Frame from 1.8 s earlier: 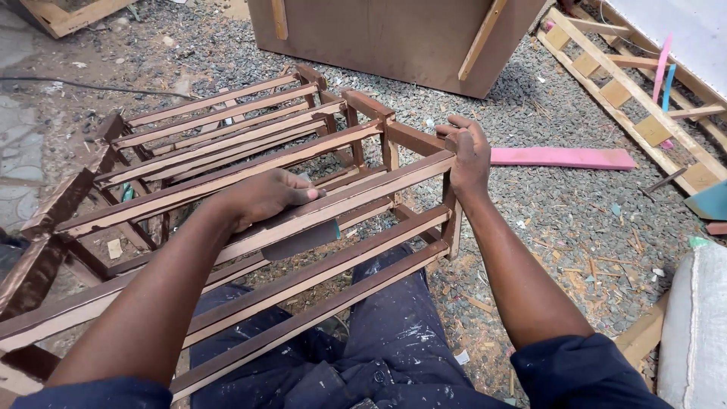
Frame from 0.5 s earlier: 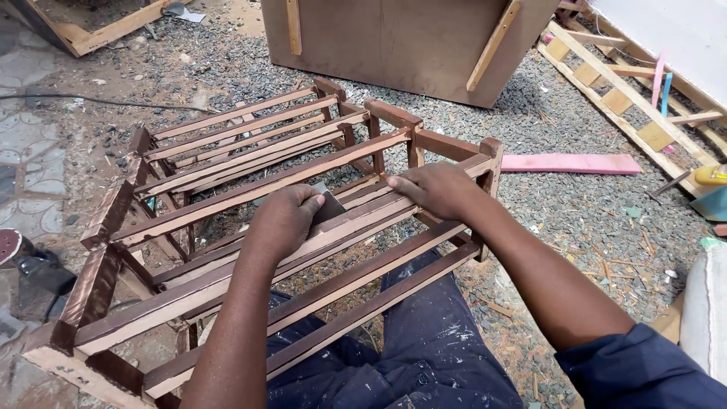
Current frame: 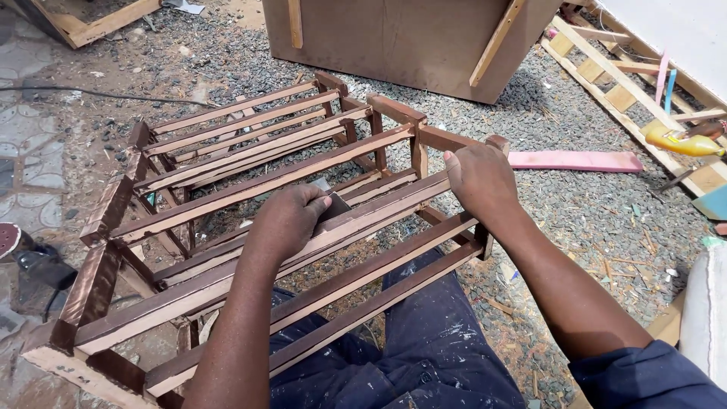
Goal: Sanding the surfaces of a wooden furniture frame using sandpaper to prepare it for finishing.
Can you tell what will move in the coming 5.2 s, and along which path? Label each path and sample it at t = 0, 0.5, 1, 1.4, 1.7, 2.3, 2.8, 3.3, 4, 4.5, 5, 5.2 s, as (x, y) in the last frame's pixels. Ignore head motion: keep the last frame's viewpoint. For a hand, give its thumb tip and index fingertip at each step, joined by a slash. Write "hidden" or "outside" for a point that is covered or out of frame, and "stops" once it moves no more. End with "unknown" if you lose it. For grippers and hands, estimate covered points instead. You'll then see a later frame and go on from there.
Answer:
folded dark sandpaper: (334, 206) (333, 208) (390, 165) (501, 211) (549, 194) (493, 142) (484, 139) (491, 141) (491, 139) (547, 189) (501, 173) (474, 158)
left hand: (320, 206)/(328, 212) (317, 206)/(325, 210) (370, 157)/(374, 146) (465, 192)/(471, 175) (456, 200)/(466, 169) (451, 195)/(458, 164) (451, 194)/(459, 166) (460, 196)/(460, 172) (469, 197)/(447, 192) (476, 187)/(483, 153) (486, 186)/(444, 199) (459, 195)/(471, 185)
right hand: (444, 150)/(461, 175) (366, 234)/(380, 195) (435, 209)/(445, 177) (503, 213)/(508, 204) (537, 184)/(587, 155) (484, 164)/(500, 129) (481, 154)/(499, 142) (490, 159)/(504, 145) (489, 152)/(506, 141) (527, 169)/(557, 150) (474, 143)/(505, 136) (451, 136)/(480, 134)

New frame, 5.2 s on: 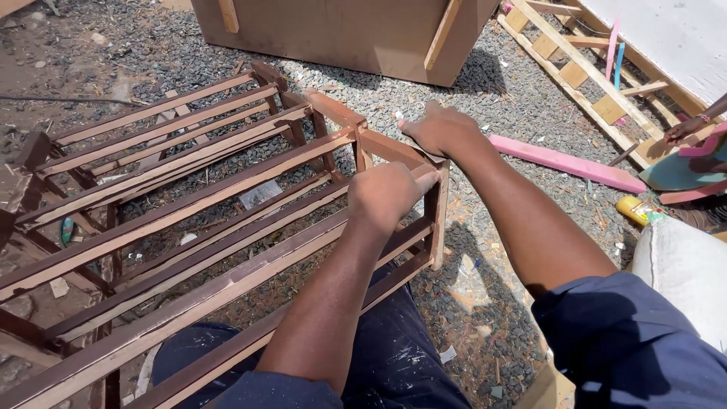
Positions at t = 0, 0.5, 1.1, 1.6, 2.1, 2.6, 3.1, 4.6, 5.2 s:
folded dark sandpaper: (425, 144) (422, 131) (422, 145) (419, 137) (414, 125) (423, 140) (423, 145) (450, 162) (490, 168)
left hand: (412, 186)/(424, 173) (440, 178)/(401, 201) (402, 208)/(426, 180) (436, 175)/(396, 200) (432, 164)/(391, 192) (431, 159)/(395, 190) (435, 163)/(393, 194) (431, 168)/(397, 195) (411, 176)/(434, 146)
right hand: (399, 123)/(429, 118) (408, 105)/(435, 109) (402, 109)/(432, 113) (395, 106)/(429, 98) (392, 94)/(427, 84) (395, 107)/(428, 99) (413, 133)/(415, 133) (417, 124)/(433, 135) (470, 163)/(481, 139)

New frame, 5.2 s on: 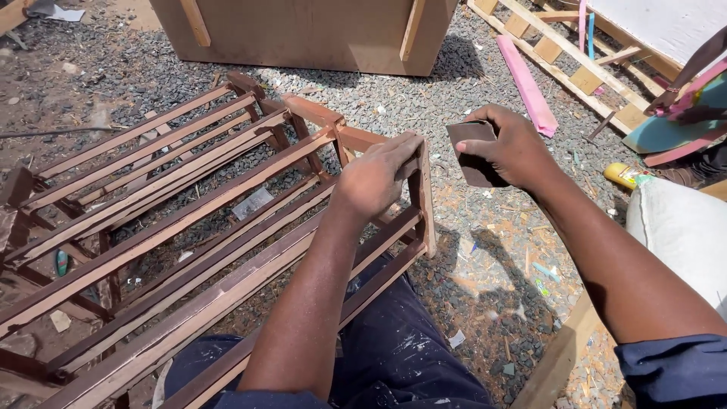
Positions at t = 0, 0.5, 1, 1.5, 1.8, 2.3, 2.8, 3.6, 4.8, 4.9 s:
folded dark sandpaper: (475, 153) (426, 140) (420, 138) (418, 141) (415, 112) (406, 134) (429, 115) (410, 126) (400, 138) (398, 142)
left hand: (399, 170)/(418, 138) (415, 171)/(402, 147) (419, 172)/(399, 150) (425, 165)/(380, 187) (416, 172)/(380, 191) (415, 176)/(384, 196) (414, 179)/(408, 139) (413, 170)/(378, 163) (425, 170)/(374, 166) (428, 168)/(378, 172)
right hand: (455, 150)/(464, 126) (444, 145)/(428, 153) (430, 140)/(430, 152) (432, 148)/(436, 149) (452, 108)/(413, 113) (437, 117)/(414, 140) (461, 109)/(432, 114) (437, 117)/(405, 129) (409, 126)/(417, 134) (409, 139)/(414, 135)

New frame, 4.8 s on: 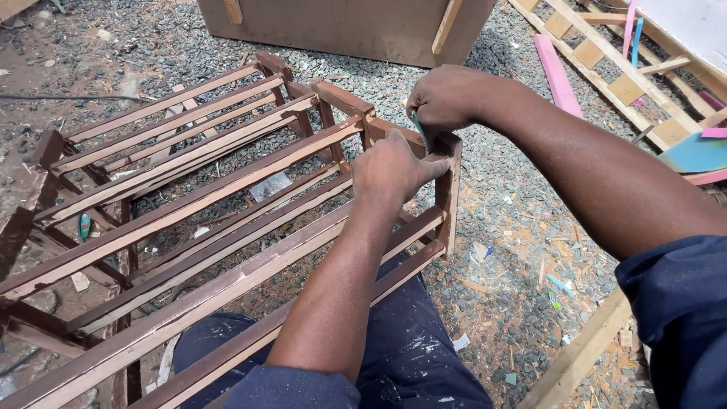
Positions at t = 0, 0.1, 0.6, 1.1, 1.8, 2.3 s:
left hand: (446, 164)/(394, 156) (449, 163)/(398, 163) (450, 163)/(398, 162) (450, 161)/(405, 170) (448, 163)/(411, 178) (450, 164)/(410, 176)
right hand: (435, 118)/(442, 127) (433, 131)/(438, 127) (434, 124)/(440, 132) (432, 135)/(438, 131) (432, 110)/(434, 118) (440, 111)/(444, 120)

